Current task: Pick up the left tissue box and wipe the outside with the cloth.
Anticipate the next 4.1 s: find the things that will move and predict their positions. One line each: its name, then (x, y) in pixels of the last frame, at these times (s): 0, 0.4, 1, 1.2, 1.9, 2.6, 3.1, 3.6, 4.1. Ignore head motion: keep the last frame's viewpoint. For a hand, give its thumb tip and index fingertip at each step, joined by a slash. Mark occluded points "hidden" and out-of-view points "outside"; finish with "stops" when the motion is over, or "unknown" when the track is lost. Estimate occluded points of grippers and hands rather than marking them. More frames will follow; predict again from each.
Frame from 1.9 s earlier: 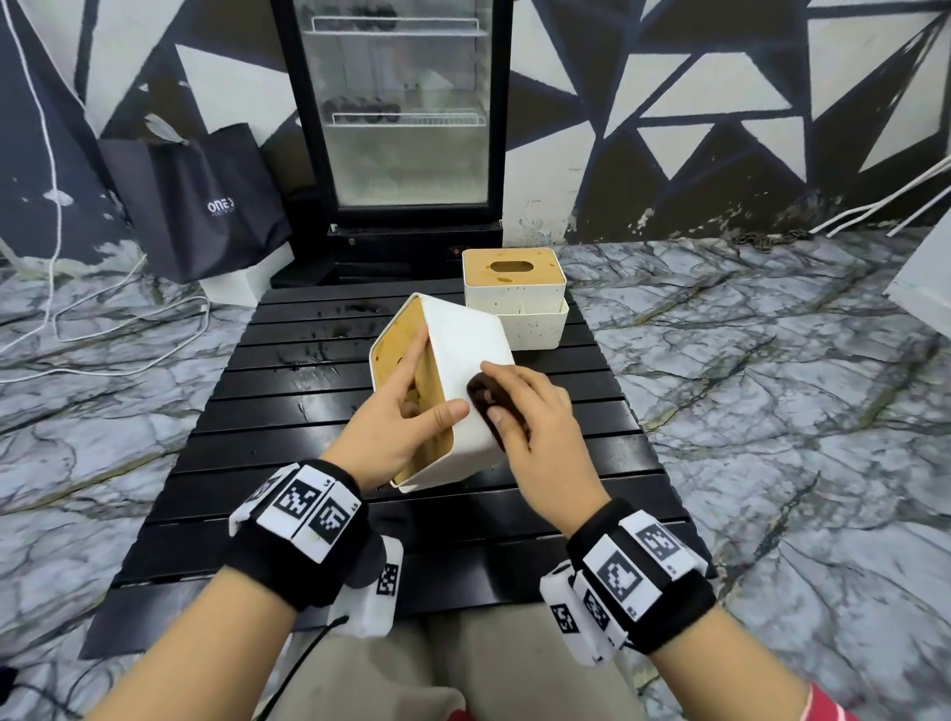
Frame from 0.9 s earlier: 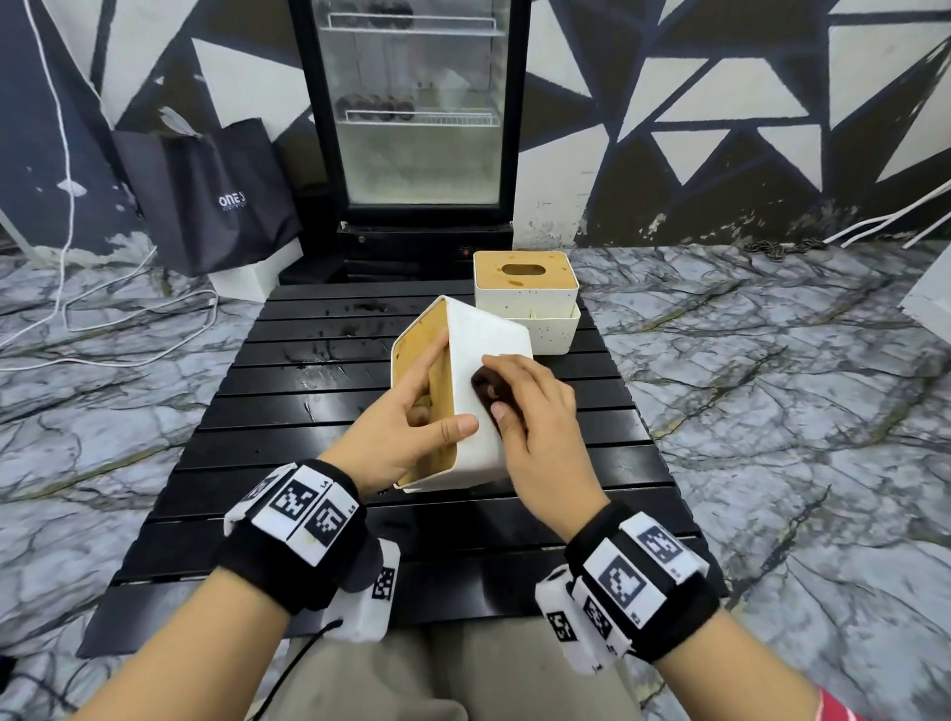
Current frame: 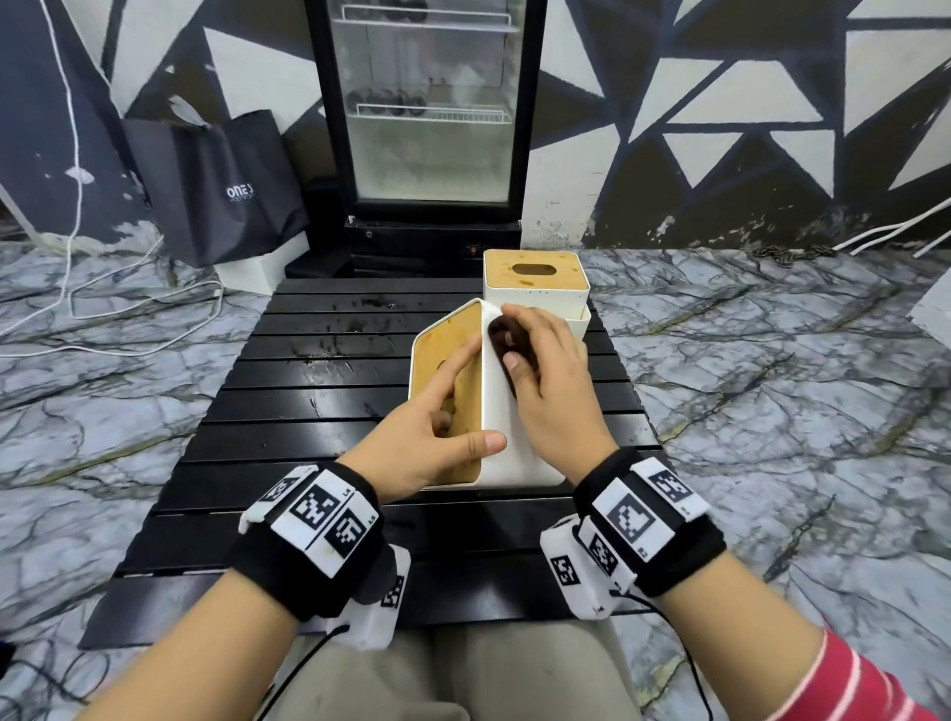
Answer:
white tissue box with wooden lid: (487, 397) (485, 396) (465, 395) (461, 395) (459, 408) (479, 420) (473, 410) (472, 400) (474, 398)
dark brown cloth: (510, 342) (522, 332) (497, 400) (508, 396) (486, 432) (528, 388) (537, 400) (510, 403) (507, 406)
left hand: (509, 440)/(487, 328) (496, 433)/(475, 326) (480, 420)/(448, 324) (480, 418)/(443, 324) (451, 378)/(411, 300) (475, 460)/(482, 364) (478, 424)/(442, 327) (496, 433)/(459, 330) (508, 429)/(469, 329)
right hand: (514, 351)/(501, 304) (527, 344)/(515, 302) (505, 413)/(490, 368) (514, 408)/(500, 364) (497, 450)/(473, 401) (532, 397)/(516, 353) (532, 407)/(524, 364) (508, 414)/(499, 369) (506, 416)/(495, 370)

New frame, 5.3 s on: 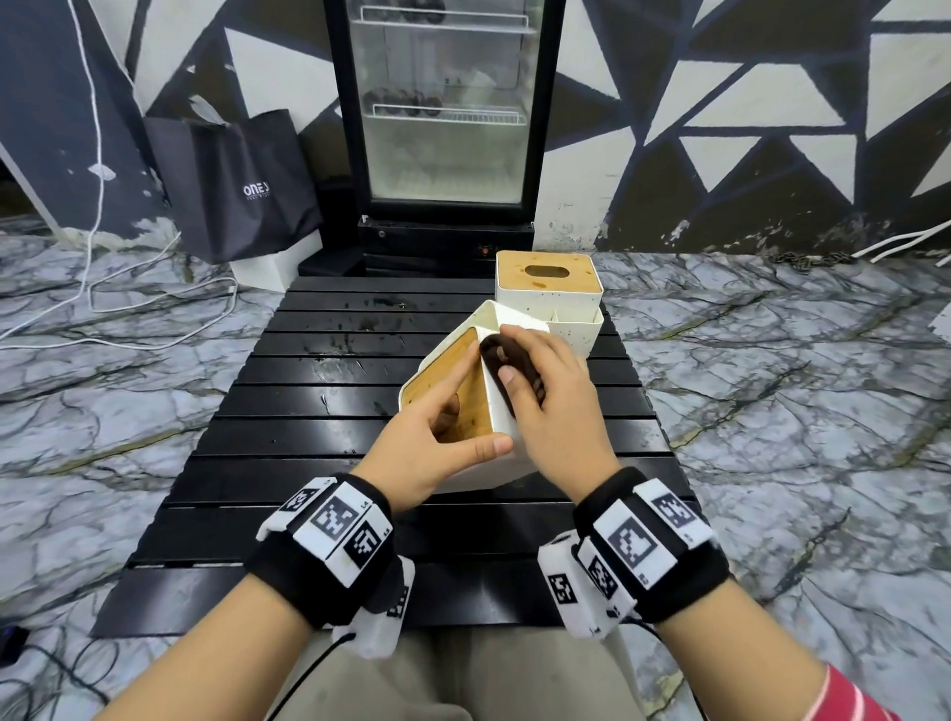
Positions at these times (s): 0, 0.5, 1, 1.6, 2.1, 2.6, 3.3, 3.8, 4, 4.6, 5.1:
white tissue box with wooden lid: (481, 401) (488, 401) (487, 398) (485, 399) (495, 401) (504, 405) (500, 405) (498, 403) (503, 403) (485, 398) (481, 399)
dark brown cloth: (508, 363) (516, 357) (535, 413) (545, 407) (524, 421) (548, 369) (538, 356) (528, 345) (551, 332) (501, 401) (496, 410)
left hand: (510, 442)/(479, 335) (518, 444)/(491, 342) (503, 427)/(475, 330) (495, 428)/(468, 329) (501, 411)/(478, 327) (505, 424)/(488, 335) (498, 427)/(481, 337) (495, 423)/(479, 333) (498, 425)/(485, 335) (487, 412)/(469, 333) (482, 410)/(461, 326)
right hand: (510, 370)/(500, 327) (518, 366)/(510, 324) (538, 420)/(528, 378) (548, 416)/(539, 374) (527, 435)/(517, 387) (552, 380)/(545, 340) (545, 366)/(536, 322) (535, 354)/(523, 309) (555, 341)/(545, 301) (510, 417)/(496, 372) (504, 424)/(489, 379)

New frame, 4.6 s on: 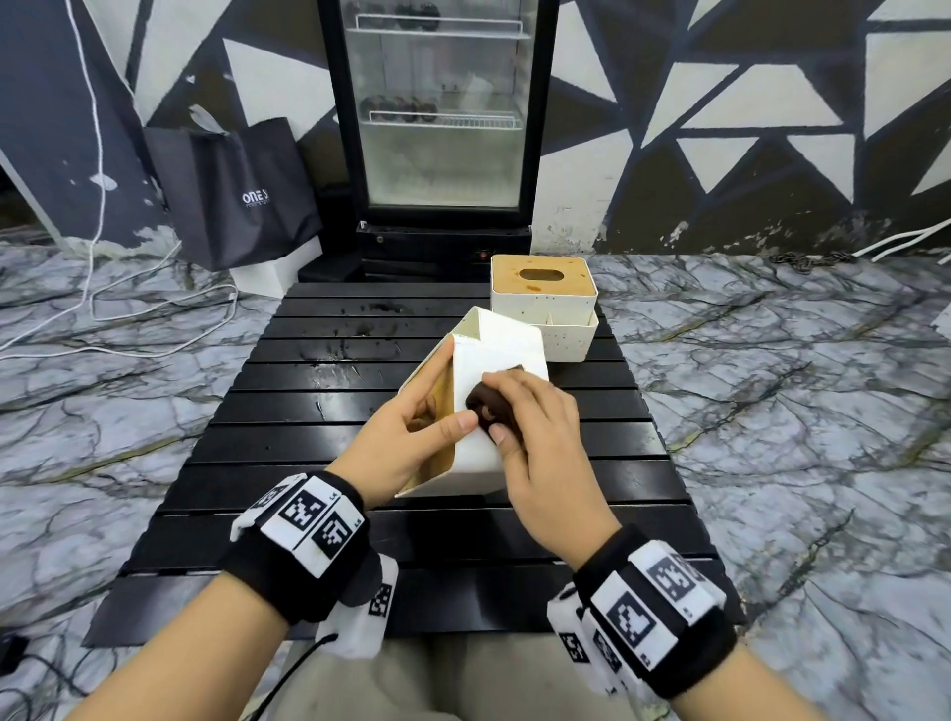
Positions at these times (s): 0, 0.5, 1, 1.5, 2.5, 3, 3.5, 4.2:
white tissue box with wooden lid: (474, 403) (470, 404) (476, 405) (486, 406) (477, 426) (461, 430) (524, 452) (529, 453)
dark brown cloth: (490, 406) (485, 415) (490, 399) (504, 389) (542, 340) (497, 363) (618, 369) (590, 391)
left hand: (476, 416)/(458, 337) (471, 415)/(450, 331) (480, 418)/(461, 332) (491, 426)/(475, 333) (425, 451)/(451, 347) (500, 439)/(468, 314) (484, 498)/(466, 388) (518, 469)/(506, 385)
right hand: (499, 421)/(485, 376) (493, 429)/(478, 384) (496, 414)/(482, 367) (509, 409)/(496, 361) (540, 341)/(523, 309) (496, 362)/(477, 321) (615, 369)/(600, 337) (591, 391)/(575, 354)

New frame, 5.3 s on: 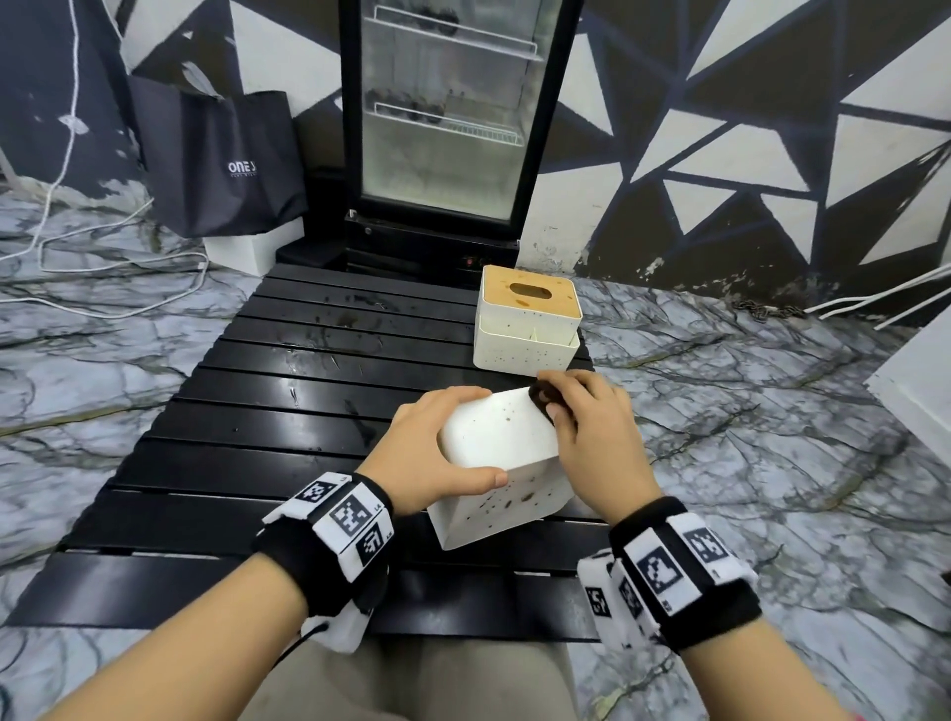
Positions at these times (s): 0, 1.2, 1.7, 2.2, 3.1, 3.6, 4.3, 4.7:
white tissue box with wooden lid: (502, 464) (505, 467) (517, 463) (520, 461) (524, 454) (524, 454) (521, 456) (525, 464)
dark brown cloth: (547, 397) (521, 401) (498, 419) (505, 434) (538, 442) (546, 426) (552, 409) (546, 441)
left hand: (509, 479)/(495, 392) (520, 484)/(496, 392) (517, 484)/(500, 399) (532, 485)/(498, 391) (521, 451)/(529, 396) (518, 452)/(530, 400) (519, 457)/(528, 402) (518, 463)/(529, 405)
right hand: (553, 401)/(539, 368) (528, 411)/(508, 379) (508, 428)/(480, 393) (516, 442)/(486, 408) (539, 460)/(512, 425) (546, 429)/(522, 397) (554, 418)/(534, 385) (550, 450)/(524, 413)

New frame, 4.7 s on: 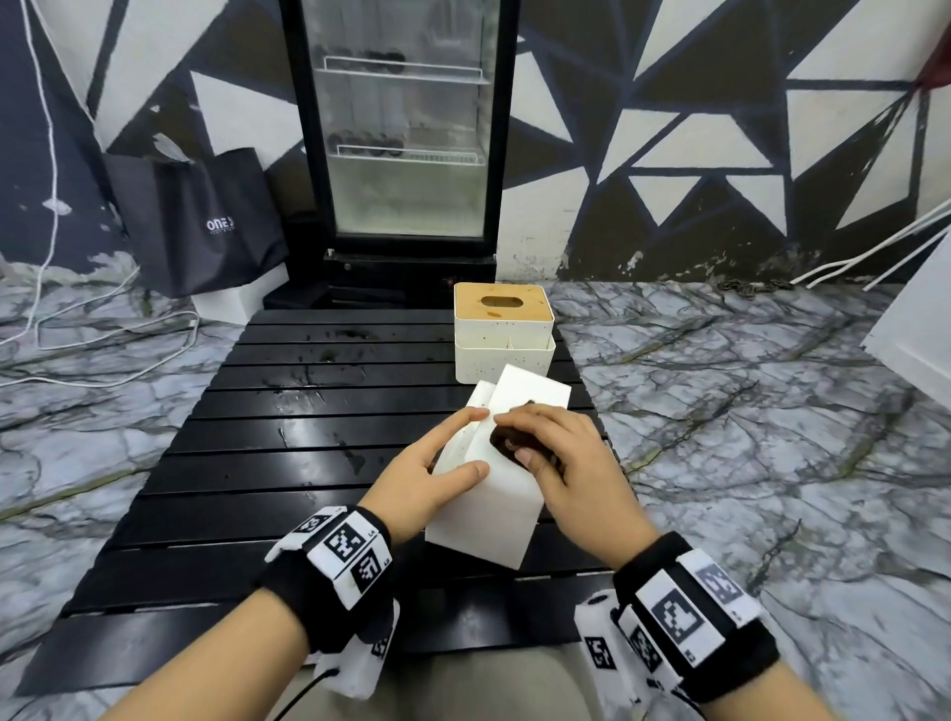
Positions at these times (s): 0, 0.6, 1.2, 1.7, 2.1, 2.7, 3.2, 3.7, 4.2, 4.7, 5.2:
white tissue box with wooden lid: (498, 468) (505, 461) (450, 435) (443, 432) (443, 432) (450, 433) stops
dark brown cloth: (516, 443) (592, 433) (464, 422) (450, 405) (482, 434) (464, 408) (473, 381) (478, 356) (484, 363) (496, 412) (498, 440)
left hand: (489, 468)/(496, 411) (552, 480)/(516, 390) (442, 406)/(417, 363) (434, 406)/(405, 365) (436, 405)/(405, 366) (444, 409)/(412, 364) (450, 411)/(417, 364) stops
right hand: (521, 452)/(491, 419) (583, 432)/(581, 398) (457, 424)/(455, 383) (450, 415)/(443, 372) (476, 438)/(473, 397) (460, 417)/(459, 375) (467, 396)/(473, 354) (475, 371)/(479, 331) (480, 376)/(484, 339) (492, 422)/(496, 383) (494, 453)/(498, 413)

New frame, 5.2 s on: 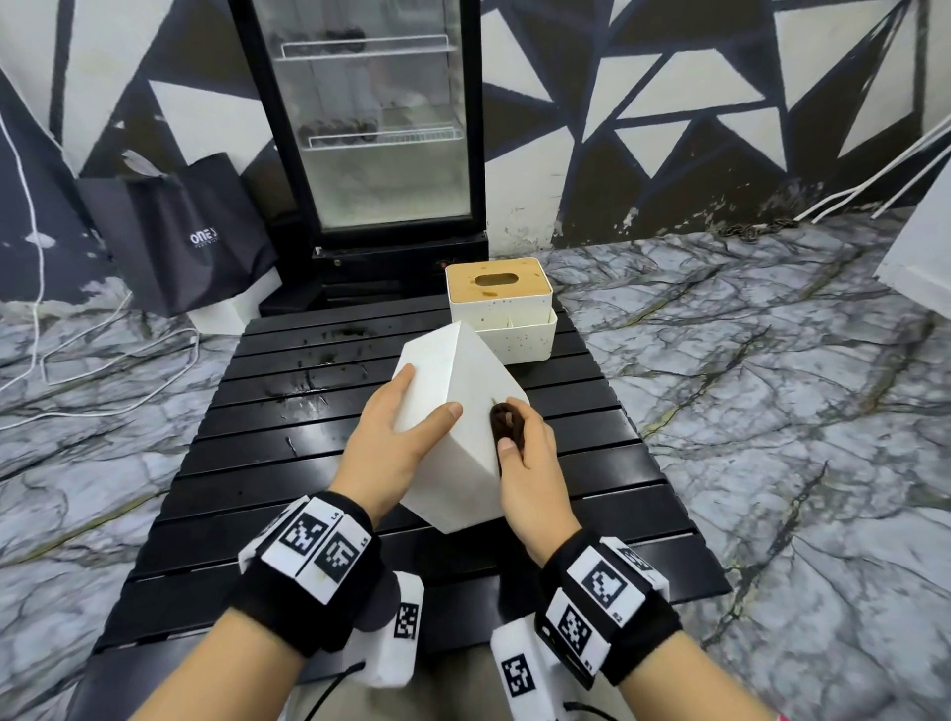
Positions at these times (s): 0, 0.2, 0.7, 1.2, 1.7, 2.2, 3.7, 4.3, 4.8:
white tissue box with wooden lid: (459, 427) (461, 428) (453, 429) (464, 430) (465, 428) (469, 429) (466, 452) (470, 460) (450, 478)
dark brown cloth: (507, 425) (513, 433) (508, 440) (495, 425) (508, 367) (510, 392) (453, 412) (495, 350) (523, 429)
left hand: (456, 403)/(413, 359) (466, 403)/(418, 357) (457, 402)/(410, 359) (476, 405)/(428, 358) (473, 404)/(425, 357) (479, 409)/(434, 357) (501, 474)/(469, 393) (471, 493)/(453, 383) (375, 432)/(358, 382)
right hand: (504, 439)/(504, 397) (509, 445)/(510, 400) (503, 451)/(501, 406) (489, 434)/(489, 387) (505, 378)/(503, 342) (500, 403)/(499, 357) (464, 421)/(434, 392) (500, 354)/(481, 328) (522, 433)/(487, 411)

